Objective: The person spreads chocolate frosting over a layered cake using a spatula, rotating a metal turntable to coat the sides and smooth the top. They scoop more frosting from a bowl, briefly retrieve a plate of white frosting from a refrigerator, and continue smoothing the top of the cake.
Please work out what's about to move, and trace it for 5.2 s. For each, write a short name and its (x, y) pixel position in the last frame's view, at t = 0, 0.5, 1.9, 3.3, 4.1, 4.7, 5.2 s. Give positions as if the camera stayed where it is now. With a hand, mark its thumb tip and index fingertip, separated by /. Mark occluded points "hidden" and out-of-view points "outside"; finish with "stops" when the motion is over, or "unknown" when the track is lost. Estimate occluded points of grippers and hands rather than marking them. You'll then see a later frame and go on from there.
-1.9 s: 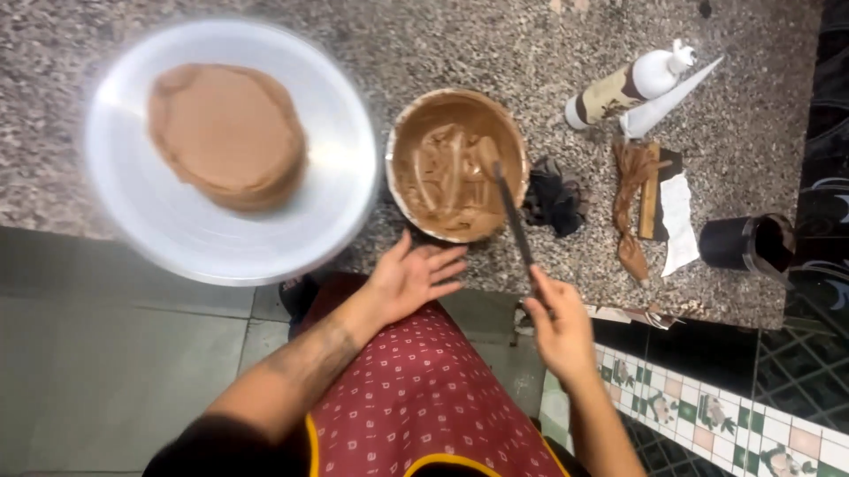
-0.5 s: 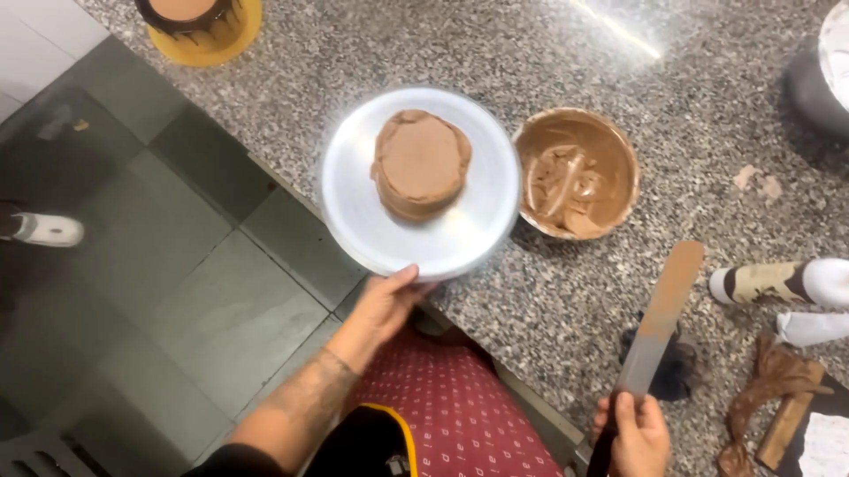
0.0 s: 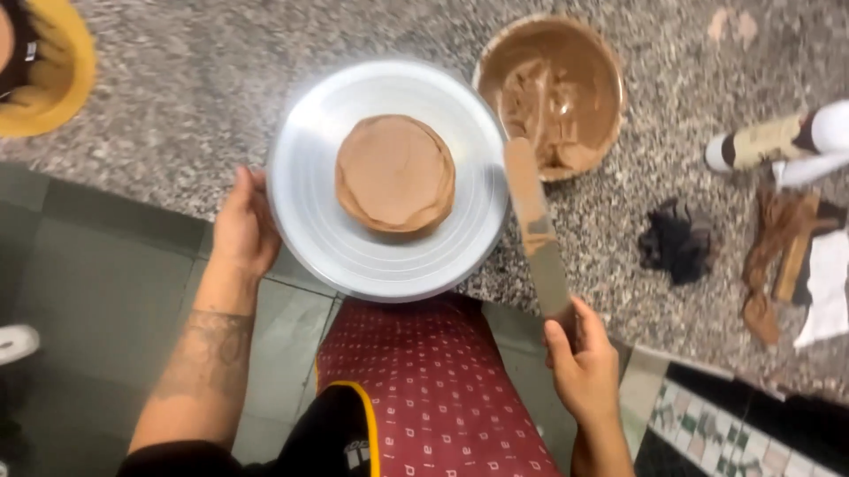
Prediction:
long metal spatula with black handle: (545, 265) (509, 269) (565, 242) (570, 271) (727, 381) (654, 278) (574, 166)
round metal cake turntable: (389, 180) (388, 186) (370, 162) (381, 176) (357, 169) stops
round chocolate-frosted cake: (394, 174) (394, 181) (379, 150) (381, 164) (357, 150) stops
dark checked cloth: (677, 242) (677, 242) (677, 242) (677, 242) (700, 218) (493, 175) (509, 156)
left hand: (236, 165)/(292, 166) (289, 125)/(308, 126) (327, 256)/(338, 242) (370, 283)/(379, 274) (733, 250)/(723, 205) (518, 191)/(481, 157) (541, 159)/(474, 134)
right hand: (551, 325)/(566, 298) (525, 321)/(546, 279) (576, 316)/(576, 287) (579, 341)/(580, 309) (675, 425)/(691, 408) (656, 269)/(660, 235) (603, 236)/(598, 200)

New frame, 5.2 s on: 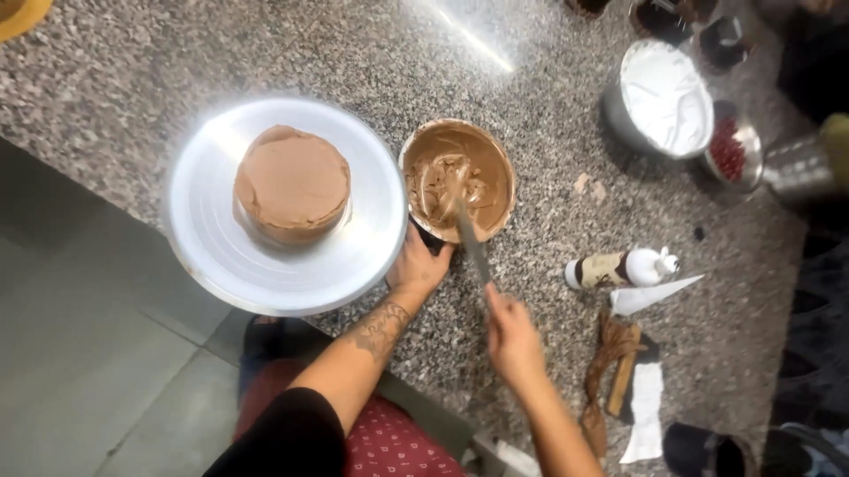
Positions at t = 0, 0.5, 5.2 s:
long metal spatula with black handle: (476, 258) (495, 289) hidden
round metal cake turntable: (285, 207) (285, 207) (340, 167)
round chocolate-frosted cake: (292, 184) (292, 184) (348, 151)
left hand: (453, 248)/(401, 212) (454, 240)/(404, 205) (250, 90)/(245, 107)
right hand: (490, 325)/(490, 291) (500, 328)/(495, 307) unknown

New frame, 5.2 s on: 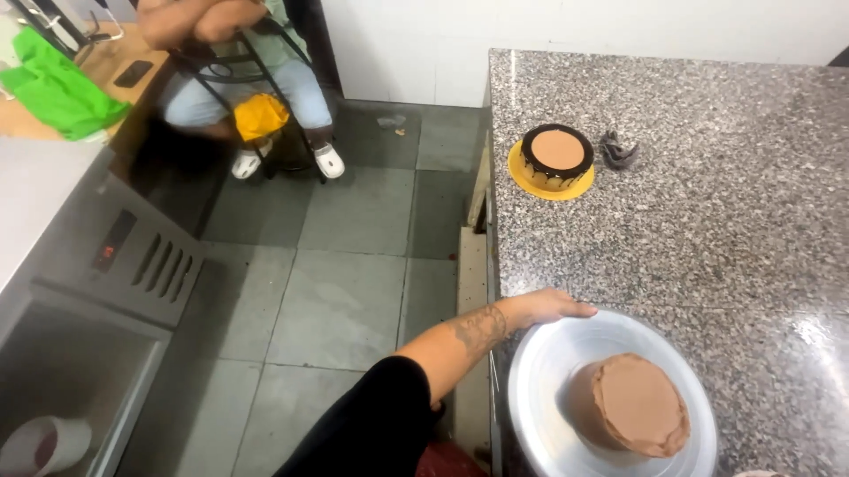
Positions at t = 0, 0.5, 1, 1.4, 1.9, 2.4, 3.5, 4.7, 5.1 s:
round metal cake turntable: (612, 408) (609, 420) (598, 432) (632, 431) (620, 423) (620, 423) (620, 423) (620, 423) (586, 449)
round chocolate-frosted cake: (630, 404) (626, 411) (623, 426) (671, 429) (657, 419) (657, 419) (657, 419) (657, 419) (614, 456)
left hand: (592, 312)/(577, 317) (602, 317)/(587, 325) (591, 328)/(596, 340) (528, 399)/(549, 416) outside outside outside outside outside

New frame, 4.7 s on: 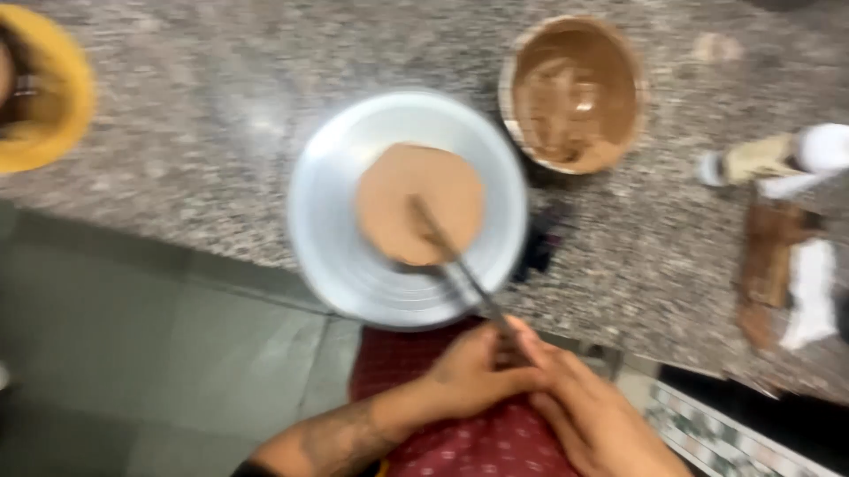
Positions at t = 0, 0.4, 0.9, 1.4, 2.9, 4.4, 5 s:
long metal spatula with black handle: (480, 291) (626, 216) (654, 249) (600, 210) (518, 265) stops
round metal cake turntable: (407, 209) (412, 221) (384, 216) (396, 201) stops
round chocolate-frosted cake: (419, 204) (424, 216) (386, 205) (401, 193) stops
left hand: (540, 383)/(541, 348) (432, 385)/(433, 349) (287, 132)/(307, 144) (483, 377)/(485, 343) (513, 284)/(535, 280) (513, 296)/(531, 298) (509, 296)/(525, 299)
right hand: (539, 404)/(522, 340) (605, 286)/(625, 251) (616, 309)/(642, 271) (594, 302)/(608, 242) (559, 349)/(563, 333) (550, 358)/(558, 346) (556, 352)/(560, 338)

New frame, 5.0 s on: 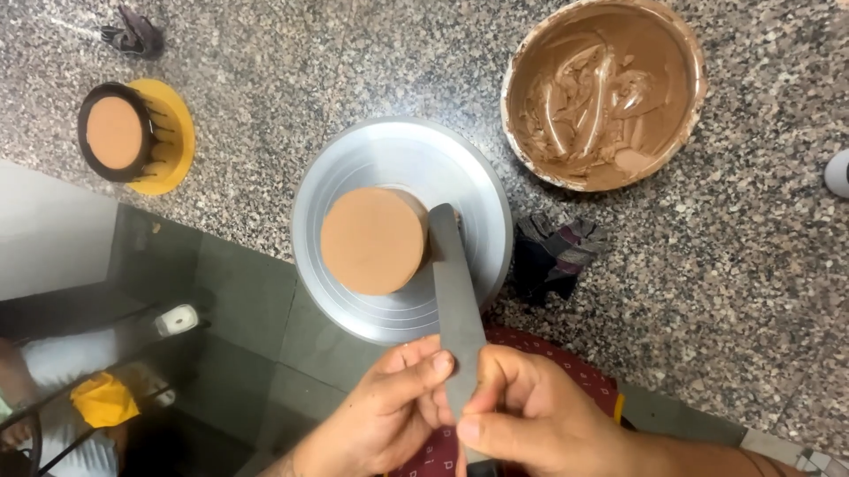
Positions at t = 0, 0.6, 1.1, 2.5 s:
long metal spatula with black handle: (459, 331) (542, 304) (665, 194) (671, 156)
left hand: (441, 357)/(468, 360) (526, 303)/(543, 302) (593, 230)/(605, 222) (517, 149)/(588, 135)
right hand: (472, 427)/(488, 411) (559, 365)/(553, 342) (665, 274)/(673, 235) (730, 204)/(703, 158)

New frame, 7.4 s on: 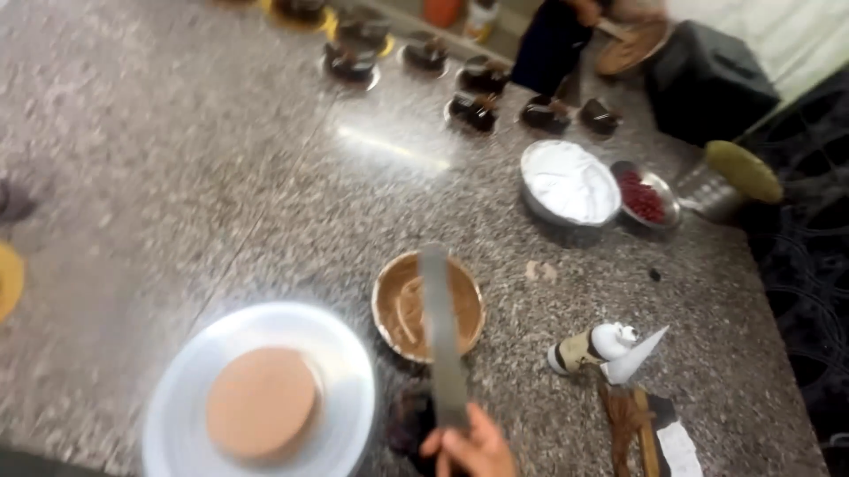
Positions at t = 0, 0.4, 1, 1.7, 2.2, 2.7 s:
long metal spatula with black handle: (447, 371) (399, 417) (372, 400) (369, 399) (366, 400) (361, 401)
left hand: outside/(422, 457) outside/(438, 438) (419, 463)/(424, 442) (415, 457)/(420, 443) stops
right hand: (451, 428)/(446, 397) outside/(434, 442) outside/(411, 434) outside/(402, 426) outside/(400, 426) outside/(399, 427)

